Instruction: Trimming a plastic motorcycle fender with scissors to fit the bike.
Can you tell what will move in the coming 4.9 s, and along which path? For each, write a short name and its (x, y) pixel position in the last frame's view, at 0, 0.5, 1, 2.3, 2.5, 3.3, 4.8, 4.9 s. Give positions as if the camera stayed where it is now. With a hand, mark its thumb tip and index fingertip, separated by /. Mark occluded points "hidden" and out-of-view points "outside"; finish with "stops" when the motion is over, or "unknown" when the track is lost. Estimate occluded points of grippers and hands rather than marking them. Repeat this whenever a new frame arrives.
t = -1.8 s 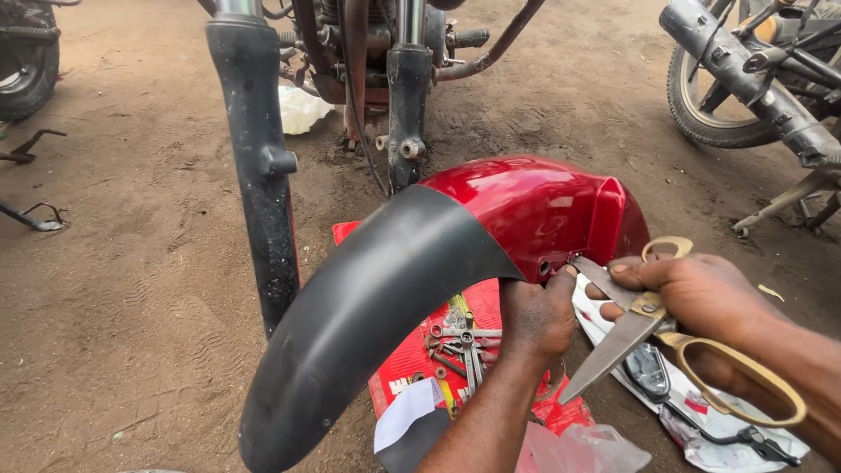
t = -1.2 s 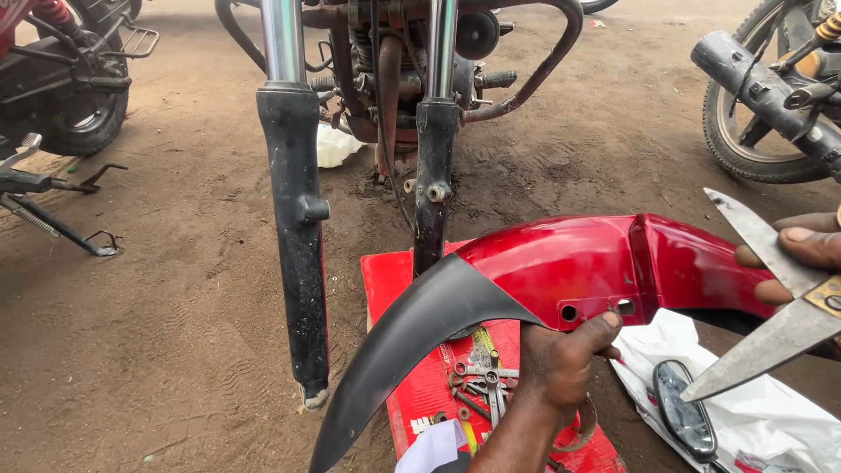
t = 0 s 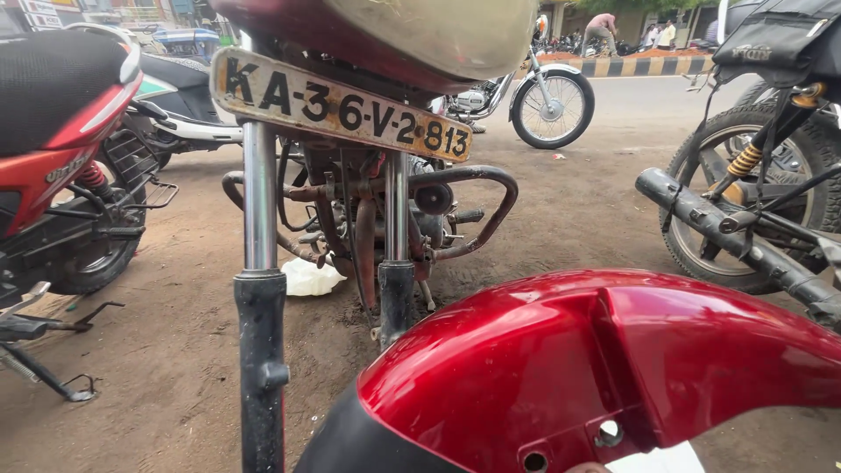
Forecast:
red and black motorcycle fender: hidden (482, 419) (435, 455) (426, 455) (434, 460) (439, 460) (418, 452) (424, 441)

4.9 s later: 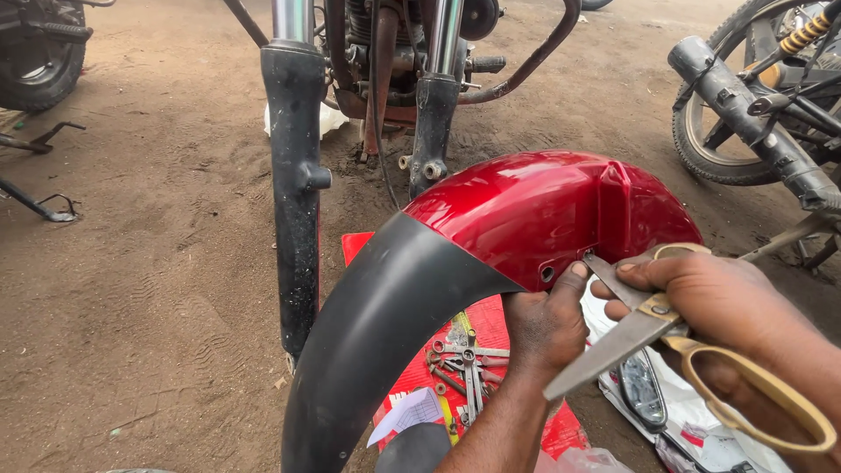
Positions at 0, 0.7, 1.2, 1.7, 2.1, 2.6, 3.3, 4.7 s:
red and black motorcycle fender: (486, 230) (508, 239) (512, 238) (511, 245) (515, 242) (521, 232) (541, 234) (664, 298)
large brass-handled scissors: (660, 313) (707, 292) (685, 316) (677, 307) (684, 322) (831, 389) (772, 339) (797, 324)
left hand: (578, 265)/(575, 253) (599, 266)/(595, 254) (607, 277)/(588, 254) (612, 284)/(609, 266) (602, 280)/(595, 265) (594, 258)/(587, 242) (611, 278)/(600, 266) (600, 333)/(612, 315)
right hand: (631, 269)/(618, 280) (679, 293)/(690, 296) (649, 285)/(640, 289) (649, 293)/(664, 295) (656, 279)/(633, 283) (778, 313)/(767, 310) (723, 326)/(722, 317) (701, 277)/(717, 208)

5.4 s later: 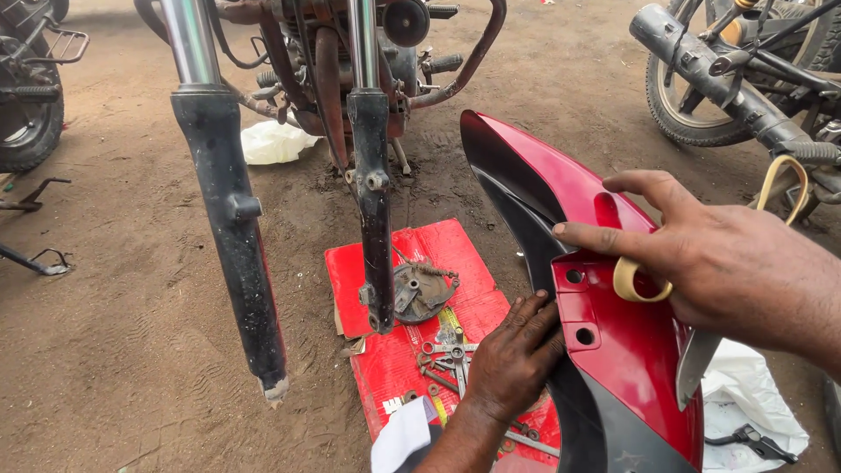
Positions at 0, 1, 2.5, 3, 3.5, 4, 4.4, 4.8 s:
red and black motorcycle fender: (611, 302) (584, 291) (551, 251) (553, 250) (554, 245) (542, 243) (543, 248) (550, 259)
large brass-handled scissors: (703, 289) (704, 271) (627, 293) (674, 310) (600, 317) (666, 359) (653, 323) (672, 327)
left hand: (559, 346)/(574, 323) (614, 345)/(598, 281) (594, 327)/(586, 285) (606, 335)/(589, 279) (605, 322)/(596, 276) (588, 315)/(587, 274) (588, 330)/(587, 287) (593, 333)/(586, 288)
right hand: (681, 280)/(566, 229) (641, 224)/(666, 187) (627, 320)/(649, 308) (639, 337)/(635, 310) (622, 325)/(642, 332) (608, 314)/(604, 315) (611, 323)/(609, 313) (628, 327)/(604, 303)

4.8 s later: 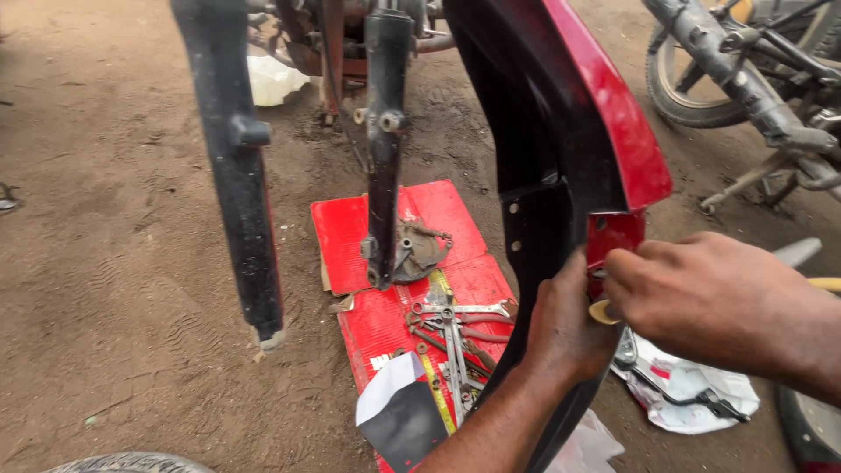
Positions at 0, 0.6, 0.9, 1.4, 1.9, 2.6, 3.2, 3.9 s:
red and black motorcycle fender: (578, 217) (598, 221) (591, 225) (590, 218) (584, 204) (583, 200) (571, 202) (590, 202)
large brass-handled scissors: (696, 292) (720, 303) (677, 333) (685, 330) (702, 303) (671, 278) (659, 277) (668, 323)
left hand: (617, 294)/(612, 248) (631, 294)/(625, 250) (620, 288)/(617, 249) (616, 283)/(616, 248) (605, 269)/(608, 231) (615, 271)/(620, 232) (606, 266)/(606, 224) (617, 265)/(621, 232)
right hand: (651, 290)/(626, 265) (662, 306)/(642, 293) (625, 290)/(628, 286) (630, 286)/(628, 283) (645, 287)/(651, 297) (641, 270)/(636, 270) (624, 265)/(615, 257) (628, 270)/(619, 284)

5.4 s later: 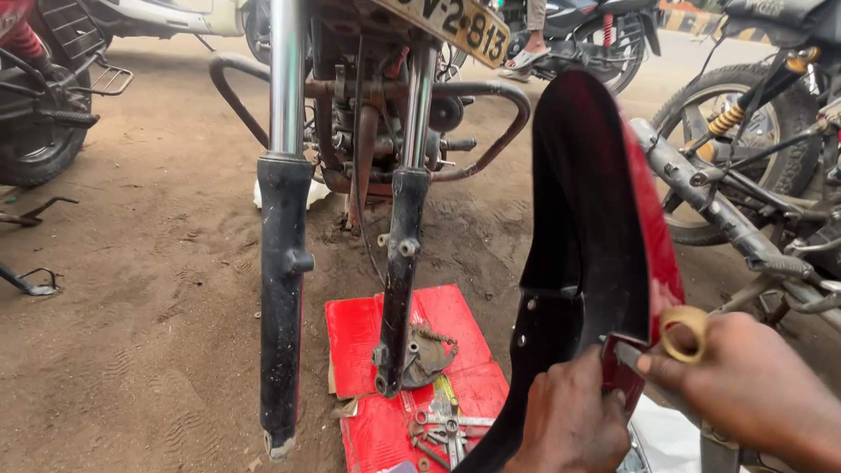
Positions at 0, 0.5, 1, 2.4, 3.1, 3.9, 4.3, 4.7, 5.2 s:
red and black motorcycle fender: (591, 309) (573, 315) (559, 320) (571, 380) (549, 383) (567, 397) (568, 396) (565, 387) (550, 392)
large brass-handled scissors: (696, 381) (625, 376) (581, 373) (649, 411) (652, 438) (671, 460) (622, 448) outside outside
right hand: (655, 360)/(664, 371) (679, 341)/(674, 323) (605, 358)/(595, 335) (646, 422)/(650, 422) (620, 430)/(624, 427) outside (666, 470)/(656, 444) (629, 439)/(641, 442) (613, 443)/(621, 456)

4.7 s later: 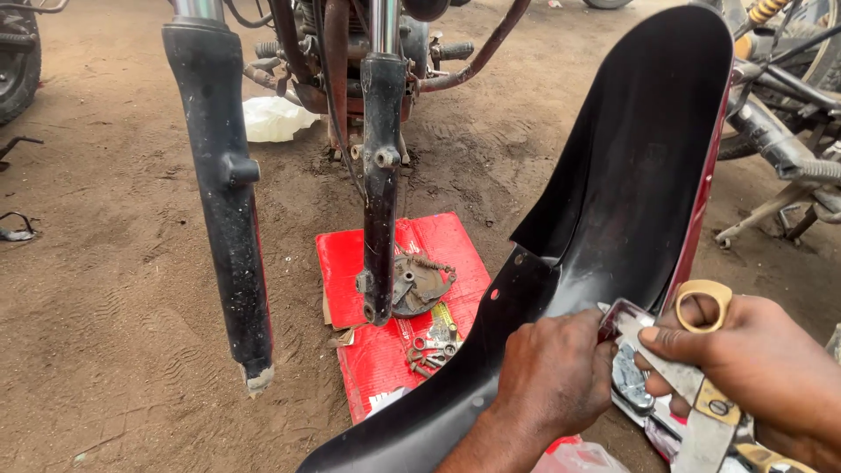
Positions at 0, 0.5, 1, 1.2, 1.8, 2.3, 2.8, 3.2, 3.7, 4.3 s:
red and black motorcycle fender: (578, 289) (562, 296) (575, 283) (575, 284) (576, 292) (583, 290) (604, 297) (612, 288) (605, 273) (603, 252)
large brass-handled scissors: (716, 407) (687, 414) (614, 339) (668, 407) (655, 416) (695, 432) (758, 448) (792, 460) (680, 332) (723, 397)
left hand: (611, 344)/(597, 337) (597, 348)/(585, 342) (595, 347)/(586, 340) (596, 342)/(585, 337) (594, 345)/(590, 338) (586, 329)/(584, 320) (596, 316)/(591, 281) (614, 349)/(597, 263) (627, 341)/(621, 286) (623, 330)/(627, 261)
right hand: (646, 337)/(658, 340) (628, 342)/(636, 354) (628, 349)/(645, 344) (623, 338)/(629, 346) (616, 343)/(619, 355) (682, 400)/(663, 399) (714, 394)/(716, 392) (764, 407)/(783, 391) (682, 346)/(669, 323) (643, 334)/(646, 340)

